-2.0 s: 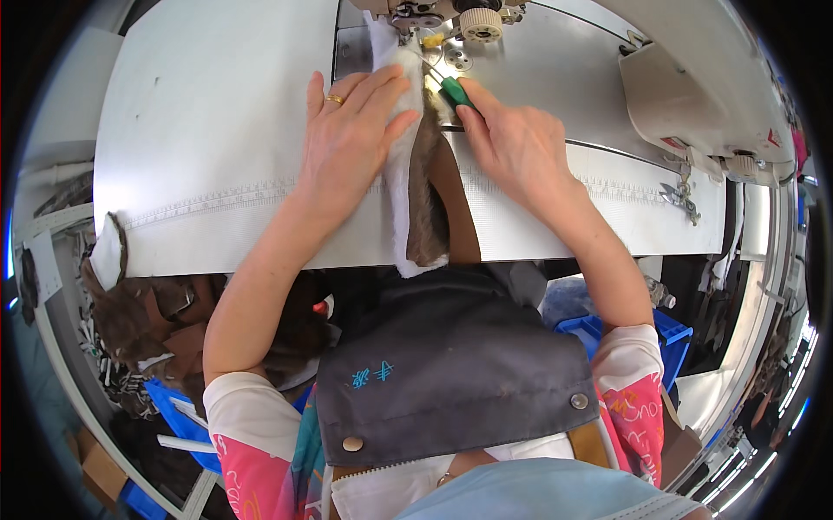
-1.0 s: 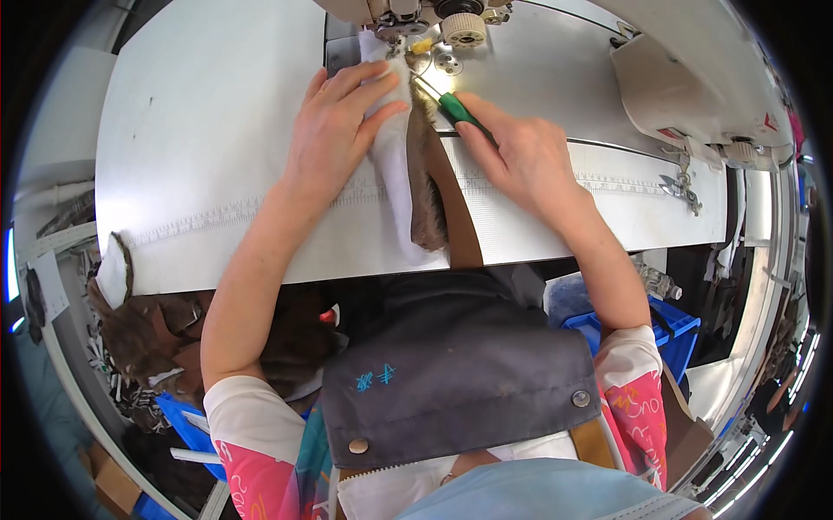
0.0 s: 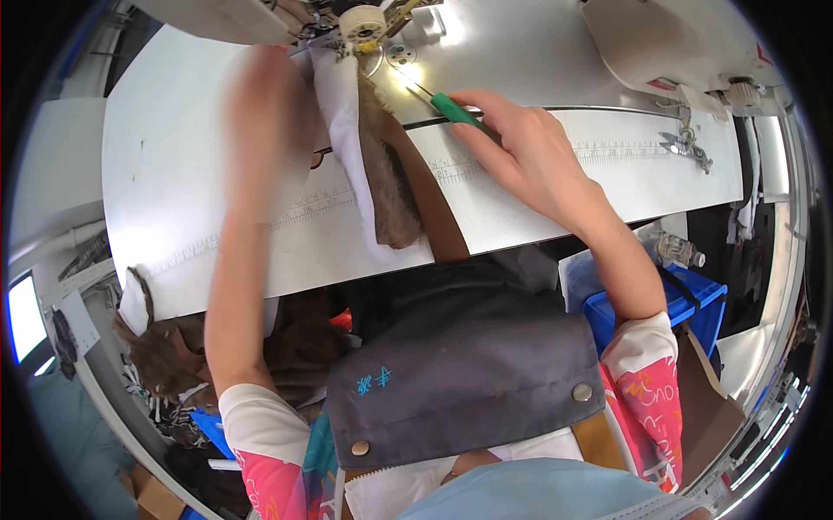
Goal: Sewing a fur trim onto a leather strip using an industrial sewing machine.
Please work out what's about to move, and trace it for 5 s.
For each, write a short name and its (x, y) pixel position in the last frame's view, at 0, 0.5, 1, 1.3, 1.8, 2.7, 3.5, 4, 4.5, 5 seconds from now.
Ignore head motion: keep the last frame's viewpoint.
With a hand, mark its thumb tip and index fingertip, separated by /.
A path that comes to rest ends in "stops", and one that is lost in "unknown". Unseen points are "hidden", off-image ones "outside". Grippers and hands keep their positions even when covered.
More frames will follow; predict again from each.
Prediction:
green-handled awl: (445, 105) (414, 78) (387, 55) (395, 45) (537, 77) stops
metal thread snips: (685, 147) (685, 147) (685, 147) (685, 147) (685, 147) (389, 55) hidden hidden (382, 66) (399, 73)
white-backed fur piece with brown strap: (371, 156) (299, 213) (327, 174) (331, 168) (303, 147) (320, 145) (322, 143) (328, 144) (384, 168) (367, 166)
left hand: (294, 68)/(291, 49) (266, 42)/(266, 33) (278, 49)/(277, 34) (298, 73)/(298, 69) (282, 121)/(317, 72) (301, 99)/(333, 66) (303, 103)/(331, 66) (309, 106)/(336, 68) (349, 116)/(342, 90) (334, 103)/(342, 83)
right hand: (464, 125)/(463, 108) (426, 102)/(438, 98) (414, 91)/(418, 84) (411, 64)/(422, 54) (598, 109)/(595, 83) (408, 61)/(410, 36) (381, 65)/(383, 59) (376, 64)/(379, 55) (383, 71)/(390, 54) (400, 81)/(409, 67)

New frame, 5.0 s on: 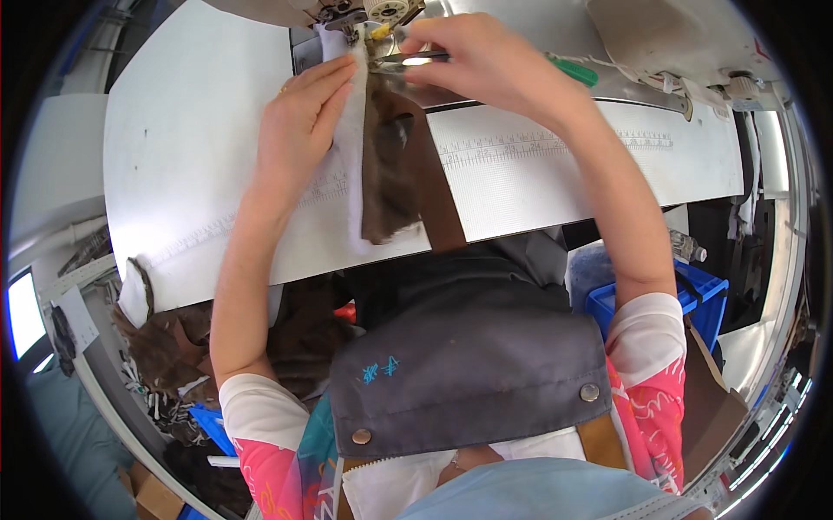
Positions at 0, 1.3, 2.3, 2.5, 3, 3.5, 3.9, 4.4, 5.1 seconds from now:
green-handled awl: (570, 69) (570, 69) (534, 56) (511, 51) (407, 125) (458, 132) (418, 174) (404, 136) (589, 142)
metal thread snips: (414, 57) (666, 172) stops
white-backed fur piece with brown strap: (377, 149) (388, 153) (388, 146) (388, 145) (388, 143) (388, 143) (386, 140) (380, 126) (376, 124)
left hand: (347, 87)/(354, 69) (382, 146)/(374, 102) (381, 147)/(375, 104) unknown
right hand: (412, 67)/(421, 55) (426, 289)/(393, 257) (562, 91)/(567, 70) (522, 72)/(527, 41) (418, 161)/(413, 117) (467, 170)/(462, 120) (450, 205)/(425, 160) (434, 167)/(407, 120) (588, 172)/(593, 132)

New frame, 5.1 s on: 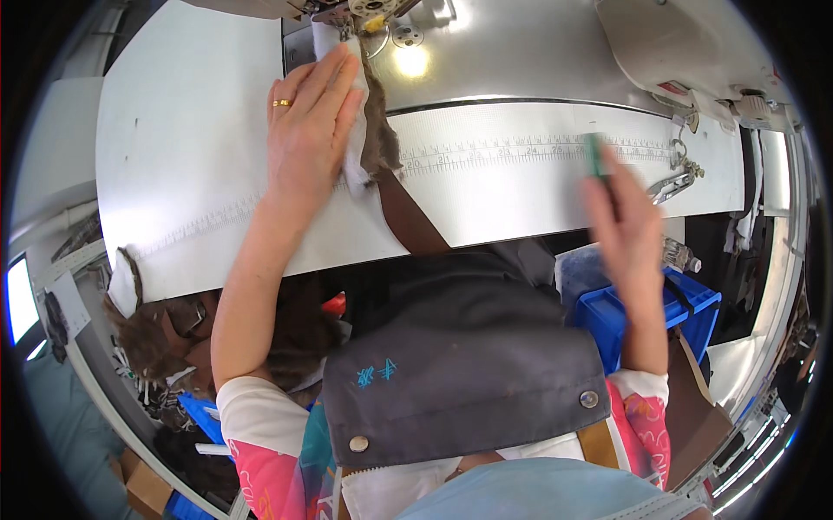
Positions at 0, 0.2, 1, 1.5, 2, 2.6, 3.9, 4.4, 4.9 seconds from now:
green-handled awl: (594, 152) (439, 175) (451, 149) (390, 136) (403, 130) (448, 215) (419, 123) (460, 148) (405, 79)
white-backed fur piece with brown strap: (368, 120) (367, 122) (362, 115) (361, 106) (364, 108) (359, 110) (357, 110) (354, 108) (358, 102)
left hand: (358, 97)/(356, 62) (351, 103)/(355, 72) (360, 148)/(358, 117) (363, 149)/(361, 116) (362, 153)/(361, 119) (368, 160)/(363, 135) (365, 184)/(376, 158) (364, 187)/(372, 160) (369, 190)/(378, 161)
right hand: (589, 182)/(598, 140) (452, 213)/(448, 160) (480, 185)/(472, 140) (410, 183)/(399, 132) (426, 166)/(415, 116) (465, 248)/(452, 193) (439, 156)/(423, 108) (492, 176)/(454, 138) (440, 106)/(415, 66)

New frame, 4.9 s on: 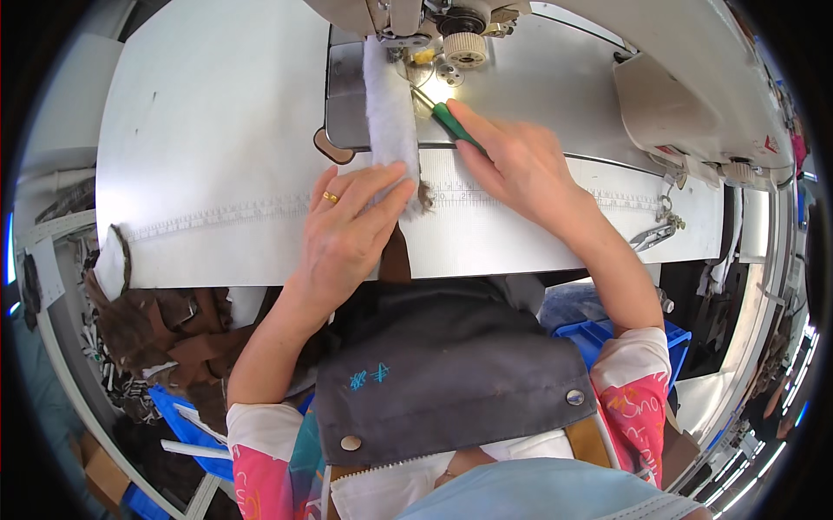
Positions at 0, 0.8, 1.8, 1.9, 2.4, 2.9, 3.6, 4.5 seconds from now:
green-handled awl: (445, 117) (453, 117) (469, 110) (462, 124) (466, 106) (536, 145) (556, 140) (584, 112)
white-backed fur piece with brown strap: (393, 127) (392, 127) (386, 92) (387, 91) (371, 74) (382, 71) (179, 203) (216, 463)
left hand: (389, 212)/(404, 187) (385, 199)/(402, 174) (380, 99)/(399, 82) (380, 100)/(400, 80) (377, 80)/(381, 68) (347, 40)/(356, 36) (153, 114)/(186, 81) (196, 407)/(179, 399)
right hand: (466, 144)/(451, 104) (478, 138)/(460, 106) (489, 134)/(473, 105) (487, 141)/(469, 112) (487, 127)/(475, 102) (547, 169)/(544, 140) (562, 154)/(560, 126) (569, 123)/(570, 102)

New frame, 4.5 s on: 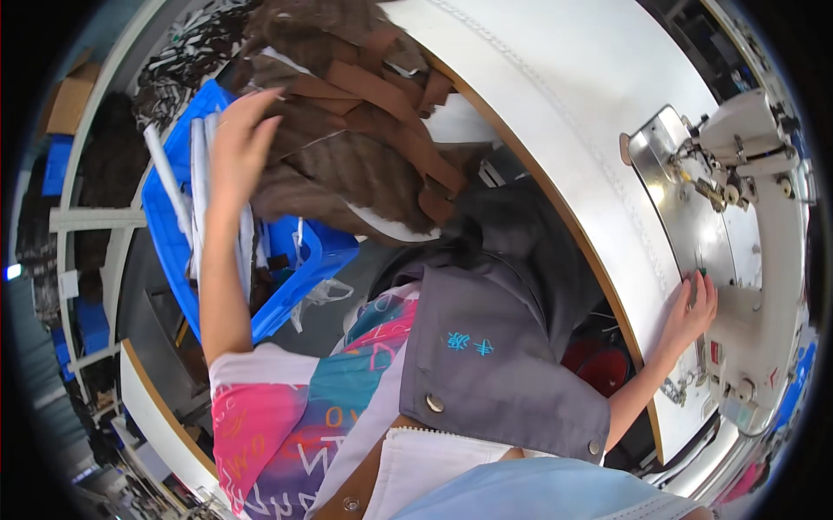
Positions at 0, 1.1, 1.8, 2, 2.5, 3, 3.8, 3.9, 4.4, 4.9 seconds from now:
white-backed fur piece with brown strap: (325, 175) (575, 190) (679, 336) (692, 317) (671, 365) (675, 391) (617, 233) (615, 246) stops
left hand: (272, 119)/(275, 93) (641, 114)/(644, 113) (708, 303)/(718, 304) (739, 279)/(746, 276) (724, 330)/(730, 329) (639, 411)/(696, 325) (637, 203)/(645, 190) (637, 217)/(634, 215) (643, 191)/(638, 211) (608, 235)/(605, 242)
right hand: (690, 281)/(700, 273) (572, 294)/(539, 186) (690, 380)/(704, 354) (650, 362)/(642, 349) (654, 360)/(666, 329) (698, 385)/(715, 365) (615, 268)/(626, 249) (629, 273)/(641, 252) (585, 269)/(607, 248) (618, 261)/(635, 266)

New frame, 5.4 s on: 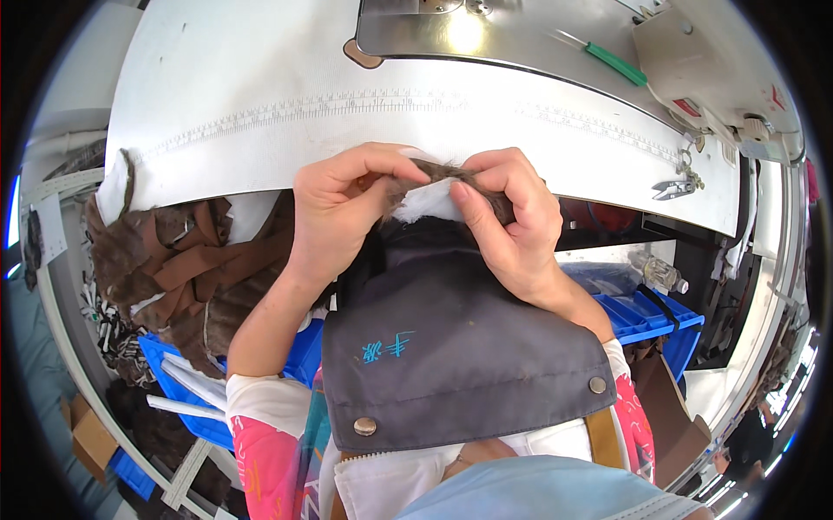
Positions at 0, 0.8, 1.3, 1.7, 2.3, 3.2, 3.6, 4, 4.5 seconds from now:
white-backed fur piece with brown strap: (436, 192) (434, 202) (436, 207) (430, 201) (400, 136) (405, 113) (407, 117) (401, 124) (405, 109)
left hand: (399, 181)/(416, 167) (402, 193)/(396, 175) (401, 201)/(389, 185) (392, 176)/(378, 151) (412, 29)/(424, 9) outside/(406, 7) outside/(409, 2) (419, 0)/(413, 4) (408, 65)/(403, 76)
right hand: (452, 192)/(473, 189) (448, 204)/(473, 201) (447, 210)/(472, 208) (444, 190)/(428, 160) (436, 78)/(426, 60) (439, 40)/(436, 32) (446, 36)/(443, 29) (446, 41)/(445, 36) (477, 56)/(466, 74)

